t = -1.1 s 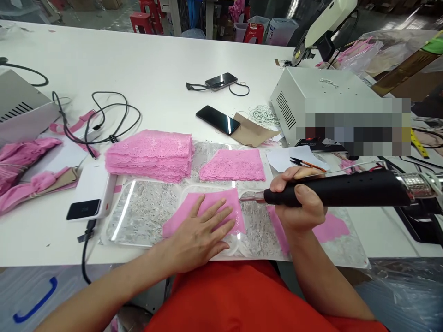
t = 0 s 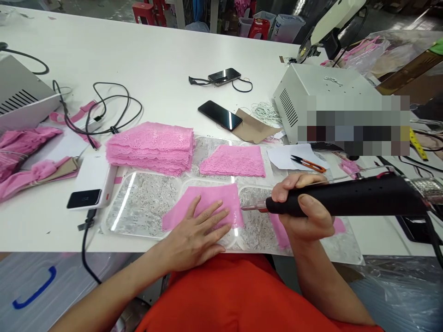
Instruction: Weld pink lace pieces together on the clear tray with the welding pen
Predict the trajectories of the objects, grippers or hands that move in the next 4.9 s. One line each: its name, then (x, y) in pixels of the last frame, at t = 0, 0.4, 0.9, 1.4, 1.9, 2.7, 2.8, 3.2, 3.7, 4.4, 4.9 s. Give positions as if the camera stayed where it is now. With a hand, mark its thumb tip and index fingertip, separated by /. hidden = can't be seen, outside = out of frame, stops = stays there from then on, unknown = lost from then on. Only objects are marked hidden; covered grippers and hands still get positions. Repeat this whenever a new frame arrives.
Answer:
black welding pen: (352, 198) (348, 197) (428, 207) outside outside outside outside outside outside outside (424, 215)
left hand: (222, 246)/(231, 228) (220, 244)/(230, 228) (257, 233)/(263, 227) (269, 202)/(269, 204) (287, 234)/(293, 225) (286, 233)/(289, 222) (285, 233)/(289, 222) (282, 229)/(285, 221) (274, 199)/(271, 202) (279, 243)/(284, 232) (280, 252)/(281, 238)
right hand: (300, 197)/(298, 189) (294, 197)/(294, 190) (365, 199)/(365, 188) (393, 213)/(392, 203) outside (430, 208)/(438, 201) (426, 206)/(434, 200) (421, 212)/(433, 204) (419, 216)/(432, 207) (417, 214)/(427, 204) (353, 197)/(359, 189)

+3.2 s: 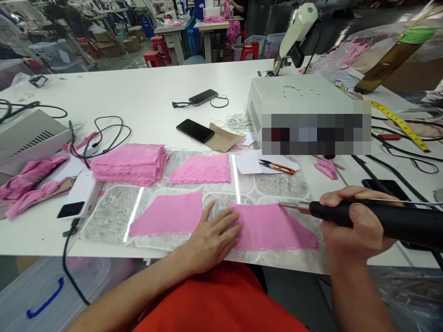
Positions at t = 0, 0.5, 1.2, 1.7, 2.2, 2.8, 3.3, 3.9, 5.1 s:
black welding pen: (388, 219) (386, 221) (376, 223) (319, 210) (310, 208) (320, 212) (315, 211) (332, 216) (355, 215)
left hand: (235, 235)/(241, 227) (233, 205)/(233, 209) (232, 250)/(238, 238) (233, 259)/(236, 245) (233, 260)/(236, 247) (232, 266)/(234, 251) (231, 266)/(235, 250) (230, 265)/(236, 250) (232, 227)/(236, 214)
right hand: (351, 210)/(359, 201) (353, 214)/(362, 204) (337, 212)/(344, 201) (273, 197)/(278, 189) (269, 197)/(273, 191) (283, 207)/(282, 200) (274, 205)/(275, 200) (287, 219)/(284, 210) (299, 200)/(306, 195)

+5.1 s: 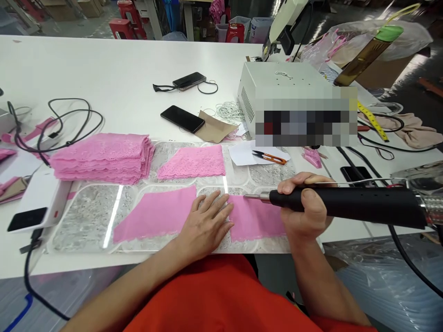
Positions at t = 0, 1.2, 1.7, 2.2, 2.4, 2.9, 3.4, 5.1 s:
black welding pen: (356, 203) (396, 207) (408, 204) outside outside outside outside (406, 225)
left hand: (230, 222)/(233, 208) (229, 220)/(232, 207) (228, 219)/(234, 206) (230, 220)/(236, 206) (229, 219)/(235, 206) (229, 219)/(236, 206) (227, 219)/(236, 206) (259, 207)/(259, 205)
right hand: (301, 191)/(307, 185) (330, 191)/(333, 189) (334, 190)/(338, 186) (383, 210)/(386, 206) (380, 210)/(383, 205) (373, 204)/(376, 204) (402, 222)/(405, 218) (431, 222)/(423, 218)

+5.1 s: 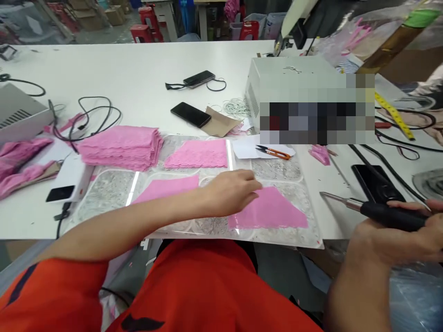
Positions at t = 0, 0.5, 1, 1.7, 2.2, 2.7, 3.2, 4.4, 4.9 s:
black welding pen: (412, 221) (366, 220) (319, 218) (319, 218) (319, 218) (319, 218) (319, 218) (319, 218) hidden
pink lace piece: (267, 210) (267, 218) (203, 188) (170, 201) (165, 204) (165, 206) (165, 206) (165, 206) hidden
pink lace piece: hidden hidden hidden hidden hidden (100, 151) (117, 147) (145, 168) (160, 206)
left hand: (256, 196)/(257, 194) (304, 217)/(307, 220) (178, 171)/(184, 171) (132, 205)/(139, 212) (120, 217)/(128, 223) (108, 191)/(119, 192) (109, 152)/(115, 154) (113, 178)/(123, 181) (118, 164)/(125, 165)

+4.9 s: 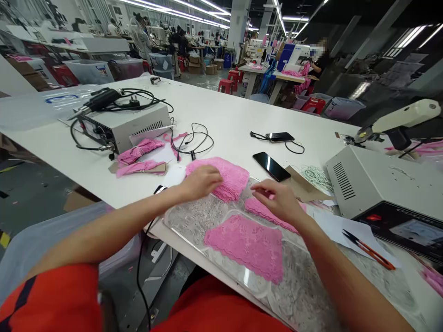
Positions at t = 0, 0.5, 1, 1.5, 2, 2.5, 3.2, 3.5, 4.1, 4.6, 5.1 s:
pink lace piece: (224, 172) (224, 172) (224, 172) (224, 172) (225, 174) (228, 176) (245, 243) (244, 247) stops
pink lace piece: hidden hidden hidden hidden hidden hidden (222, 176) (222, 176) (222, 176) (222, 177) (237, 191)
left hand: (220, 186)/(221, 188) (215, 184)/(219, 175) (216, 175)/(216, 177) (215, 174)/(216, 177) (215, 175)/(215, 178) (224, 180)/(227, 175) (207, 232)/(225, 237) (217, 186)/(222, 184) (221, 178)/(223, 180) (221, 177)/(223, 179) (216, 179)/(224, 180)
right hand: (252, 194)/(249, 192) (236, 180)/(234, 183) (235, 179)/(235, 181) (240, 187)/(234, 180) (240, 187)/(236, 186) (247, 178)/(243, 181) (273, 251)/(267, 256) (244, 195)/(239, 191) (239, 185)/(238, 188) (231, 189)/(234, 182) (266, 199)/(260, 199)

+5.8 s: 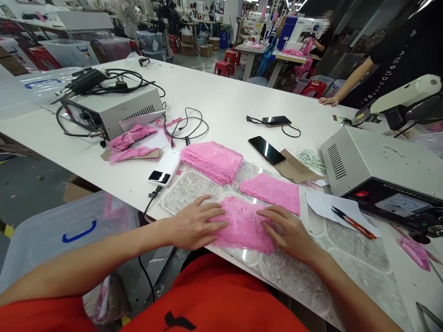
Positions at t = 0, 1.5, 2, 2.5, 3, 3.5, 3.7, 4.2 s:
left hand: (214, 231)/(226, 225) (208, 168)/(210, 170) (209, 160)/(211, 161) (217, 166)/(218, 164) (214, 161)/(217, 163) (214, 159)/(216, 164) (213, 158)/(215, 162) (213, 156)/(216, 157)
right hand: (265, 222)/(256, 215) (232, 175)/(230, 171) (230, 165)/(231, 169) (229, 164)/(232, 169) (229, 164)/(231, 169) (229, 163)/(231, 169) (228, 161)/(231, 166) (228, 159)/(224, 159)

